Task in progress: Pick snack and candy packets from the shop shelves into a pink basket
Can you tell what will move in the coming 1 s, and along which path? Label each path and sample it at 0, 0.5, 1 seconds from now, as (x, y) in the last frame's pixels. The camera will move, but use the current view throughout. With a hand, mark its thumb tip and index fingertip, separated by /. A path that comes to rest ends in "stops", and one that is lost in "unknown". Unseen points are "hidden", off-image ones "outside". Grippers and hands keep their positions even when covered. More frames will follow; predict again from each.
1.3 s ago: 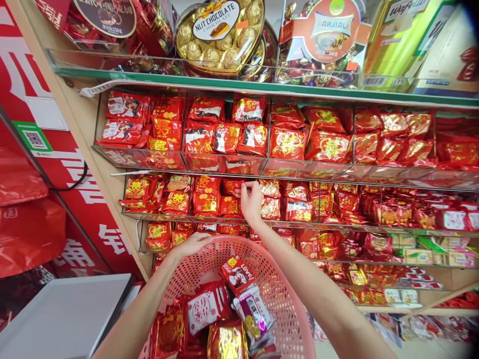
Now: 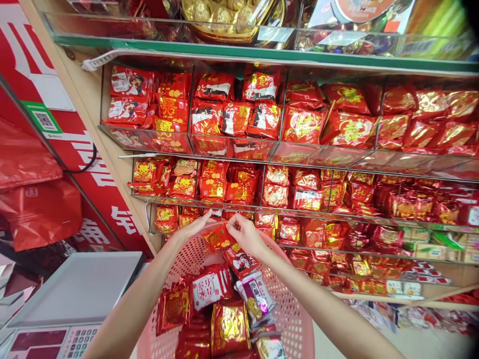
red and gold snack packet: (218, 237) (210, 247) (205, 251)
right hand: (228, 225)/(230, 229) (217, 234)/(218, 236) (216, 240)/(215, 239)

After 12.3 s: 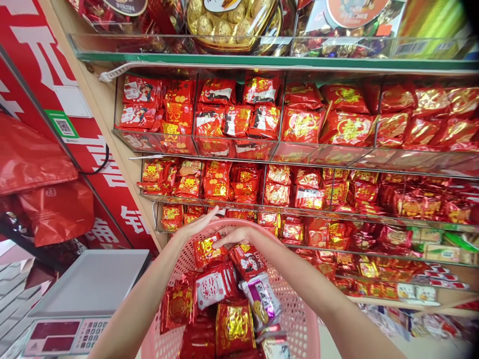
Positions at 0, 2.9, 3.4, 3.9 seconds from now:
pink plastic basket: (231, 299) (236, 287) hidden hidden
red and gold snack packet: (210, 250) (220, 247) hidden hidden
right hand: (247, 248)/(235, 245) (222, 240)/(222, 233) (231, 217)/(232, 220) (227, 166)/(229, 171)

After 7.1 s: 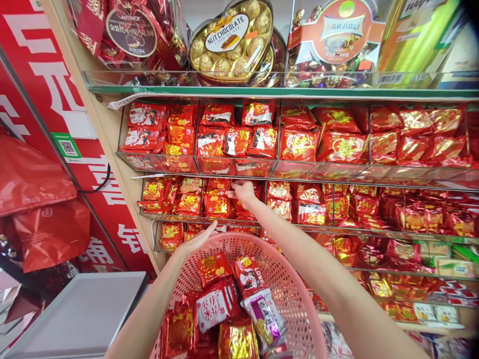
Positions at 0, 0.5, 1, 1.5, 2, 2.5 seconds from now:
red and gold snack packet: (219, 185) (220, 186) (223, 186) (232, 247) (213, 267) (215, 270)
right hand: (233, 183)/(233, 183) (228, 182)/(231, 184) (235, 182)/(239, 184) (246, 240)/(251, 242) (222, 257)/(225, 255) (229, 258)/(228, 262)

